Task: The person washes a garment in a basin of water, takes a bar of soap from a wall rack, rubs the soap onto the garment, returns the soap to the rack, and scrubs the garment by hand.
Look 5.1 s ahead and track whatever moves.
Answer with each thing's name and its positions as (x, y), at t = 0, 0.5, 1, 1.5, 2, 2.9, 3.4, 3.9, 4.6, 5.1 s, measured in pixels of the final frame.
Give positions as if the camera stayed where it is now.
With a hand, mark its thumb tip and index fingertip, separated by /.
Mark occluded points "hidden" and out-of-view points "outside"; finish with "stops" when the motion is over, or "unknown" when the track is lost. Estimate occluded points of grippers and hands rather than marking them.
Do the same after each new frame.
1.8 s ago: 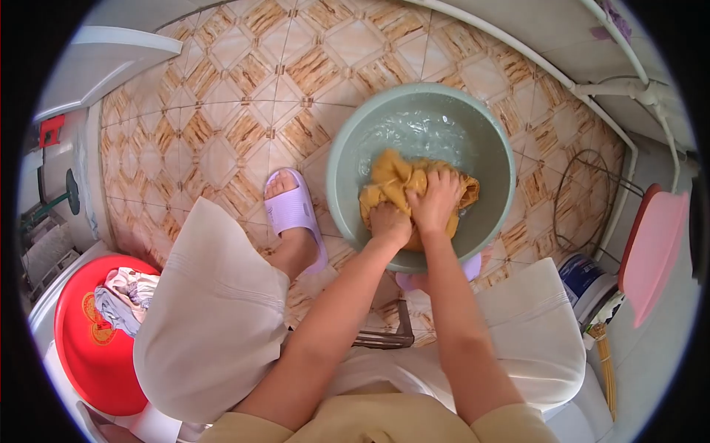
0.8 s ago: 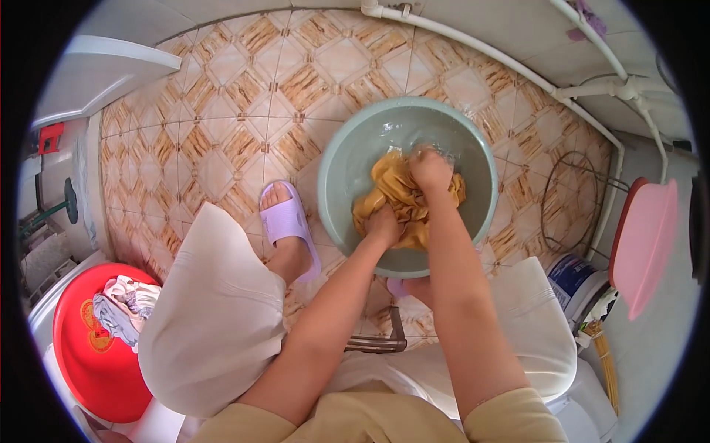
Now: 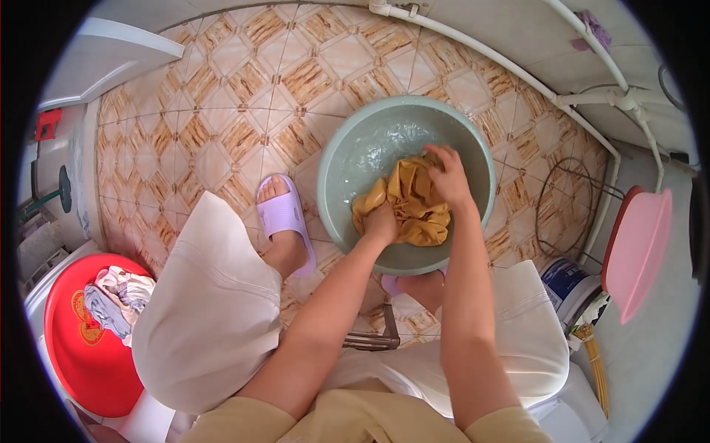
mustard yellow garment: (408, 203) (407, 197) (407, 192) (410, 188) (399, 211) (416, 251) (390, 243) (395, 244) (400, 228) (378, 253)
left hand: (402, 219)/(387, 203) (398, 222)/(386, 213) (395, 217)/(385, 209) (377, 187)/(361, 188) (368, 171)/(390, 170) (395, 220)/(411, 203) (385, 187)/(393, 161) (387, 188)/(407, 186) (352, 204)/(387, 187) (365, 224)/(384, 225)
right hand: (428, 166)/(428, 152) (414, 153)/(424, 151) (399, 200)/(423, 193) (444, 166)/(454, 162) (406, 221)/(392, 207) (486, 234)/(468, 188) (448, 212)/(427, 202) (452, 206)/(459, 191) (480, 228)/(438, 194) (424, 230)/(409, 226)

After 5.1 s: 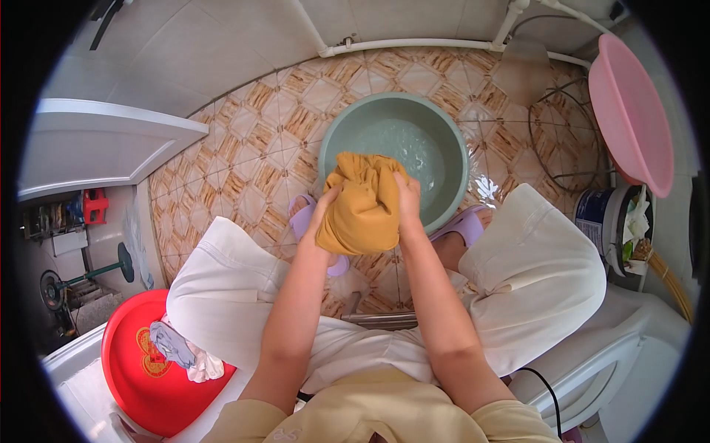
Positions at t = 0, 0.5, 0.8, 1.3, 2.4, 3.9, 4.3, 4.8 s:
mustard yellow garment: (362, 204) (370, 200) (341, 166) (291, 165) (338, 164) (380, 160) (379, 161) (366, 167)
green plastic basin: (394, 166) (394, 166) (401, 165) (412, 149) (404, 137) (405, 156) stops
left hand: (342, 182)/(362, 183) (386, 198)/(380, 177) (355, 175)/(331, 150) (323, 164)/(294, 140) (304, 165)/(324, 153) (410, 191)/(387, 170) (403, 192)/(389, 176) (328, 147)/(348, 142)
right hand: (388, 173)/(377, 175) (405, 156)/(410, 161) (472, 176)/(487, 183) (452, 139)/(455, 147) (462, 160)/(458, 157) unknown

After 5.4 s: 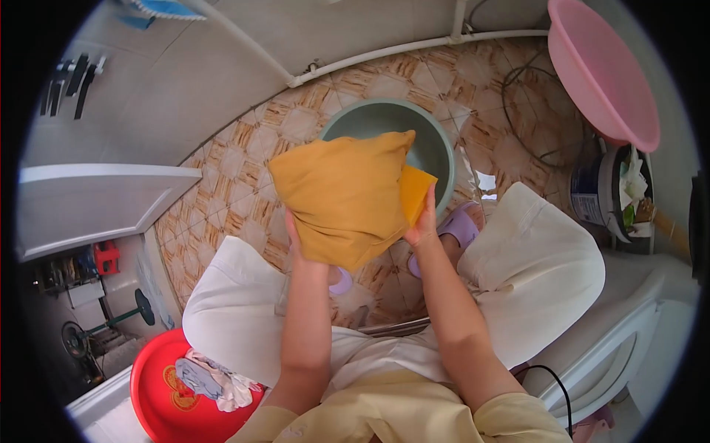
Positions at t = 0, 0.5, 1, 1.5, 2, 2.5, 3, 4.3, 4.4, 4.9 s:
mustard yellow garment: (344, 197) (378, 175) (364, 170) (331, 173) (314, 183) (383, 181) (334, 198) (339, 205) (338, 198) (340, 193)
orange bar of soap: (415, 193) (402, 167) (358, 213) (414, 168) (425, 164) (312, 184) (380, 157) (342, 173) (385, 165) (361, 171)
left hand: (288, 191)/(312, 173) (333, 156)/(348, 146) (332, 181)/(350, 173) (295, 176)/(299, 151) (236, 194)/(263, 163) (308, 200)/(331, 180) (283, 200)/(313, 178) (296, 198)/(321, 177) (287, 199)/(311, 176) (294, 187)/(307, 168)
right hand: (433, 182)/(405, 175) (412, 175)/(405, 147) (359, 240)/(357, 198) (419, 154)/(410, 147) (430, 146)/(423, 143) (300, 209)/(315, 159) (370, 157)/(381, 133) (332, 187)/(348, 145) (370, 168)/(380, 145) (385, 171)/(363, 155)

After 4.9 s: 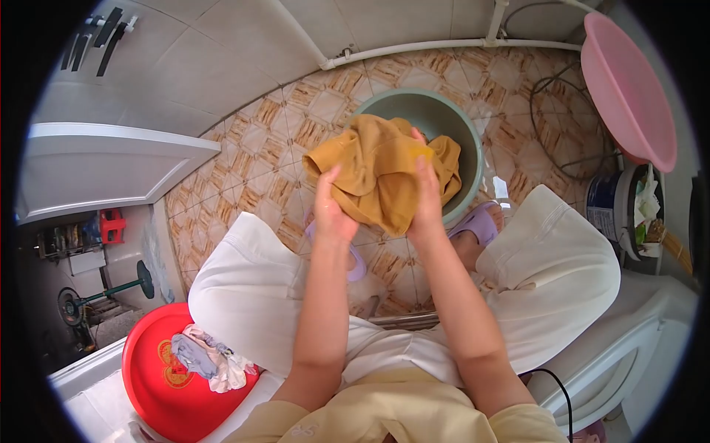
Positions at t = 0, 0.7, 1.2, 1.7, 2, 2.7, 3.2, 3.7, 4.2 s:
mustard yellow garment: (377, 172) (423, 163) (414, 161) (424, 163) (380, 164) (383, 174) (389, 173) (411, 166) (400, 166)
orange bar of soap: (398, 154) (360, 159) (356, 172) (370, 160) (410, 200) (447, 161) (421, 166) (482, 169) (489, 159)
left hand: (331, 160)/(344, 144) (359, 184)/(380, 174) (351, 177)/(368, 162) (366, 185)/(368, 167) (329, 170)/(345, 145) (348, 170)/(362, 158) (355, 168)/(360, 161) (388, 159)/(385, 145) (425, 207)/(429, 196)
right hand: (426, 154)/(403, 138) (348, 181)/(357, 141) (344, 189)/(356, 150) (364, 171)/(373, 138) (426, 156)/(402, 159) (475, 140)/(448, 136) (422, 146)/(430, 136) (509, 153)/(490, 150) (521, 145)/(500, 138)

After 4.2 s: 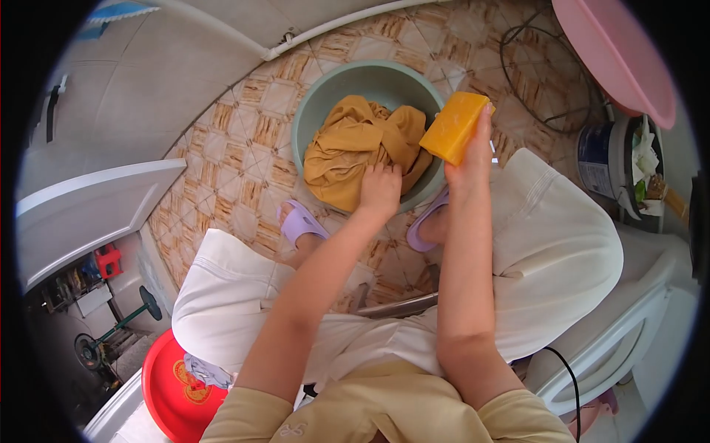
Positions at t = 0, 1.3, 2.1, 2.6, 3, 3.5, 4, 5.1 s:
mustard yellow garment: (359, 150) (332, 168) (310, 180) (308, 173) (309, 172) (343, 163) (310, 175) (282, 183)
orange bar of soap: (455, 128) (374, 125) (321, 135) (339, 133) (380, 138) (374, 140) (364, 143) (299, 174)
left hand: (394, 189)/(397, 175) (288, 181)/(311, 157) (278, 185)/(306, 158) (275, 182)/(301, 153) (262, 185)/(286, 159) (313, 181)/(287, 153) (273, 179)/(297, 155) (268, 189)/(292, 156)
right hand: (491, 107)/(465, 102) (363, 127)/(384, 97) (316, 159)/(325, 115) (334, 151)/(349, 110) (373, 137)/(385, 116) (389, 149)/(359, 137) (365, 131)/(339, 117) (294, 193)/(295, 147)

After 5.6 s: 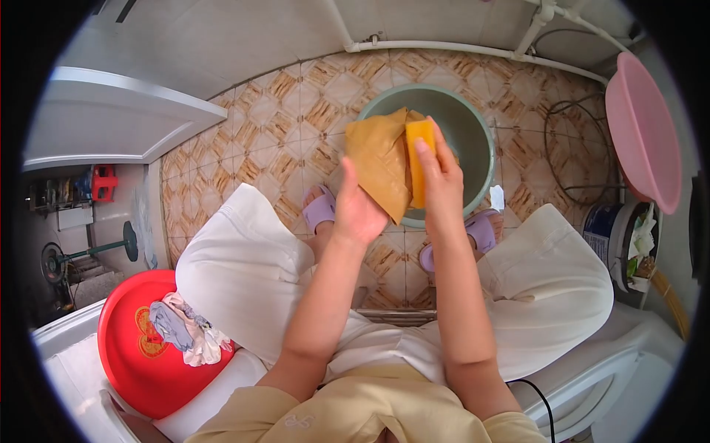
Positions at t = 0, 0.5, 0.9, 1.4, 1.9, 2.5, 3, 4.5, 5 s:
mustard yellow garment: (379, 157) (389, 160) (381, 162) (386, 170) (378, 159) (398, 168) (402, 152) (413, 131) (455, 124)
orange bar of soap: (419, 155) (431, 128) (406, 129) (390, 141) (401, 133) (408, 151) (390, 168) (549, 105) (578, 56)
left hand: (341, 155)/(384, 139) (354, 157)/(385, 142) (347, 157)/(377, 144) (364, 167)/(386, 156) (384, 183)/(395, 166) (371, 202)/(382, 164) (334, 157)/(331, 168) (337, 136)/(333, 136) (384, 132)/(387, 135)
right hand: (414, 145)/(427, 121) (417, 125)/(432, 105) (395, 140)/(417, 113) (382, 155)/(403, 120) (395, 143)/(417, 110) (401, 156)/(418, 138) (387, 177)/(398, 158) (597, 102)/(544, 66) (617, 22)/outside

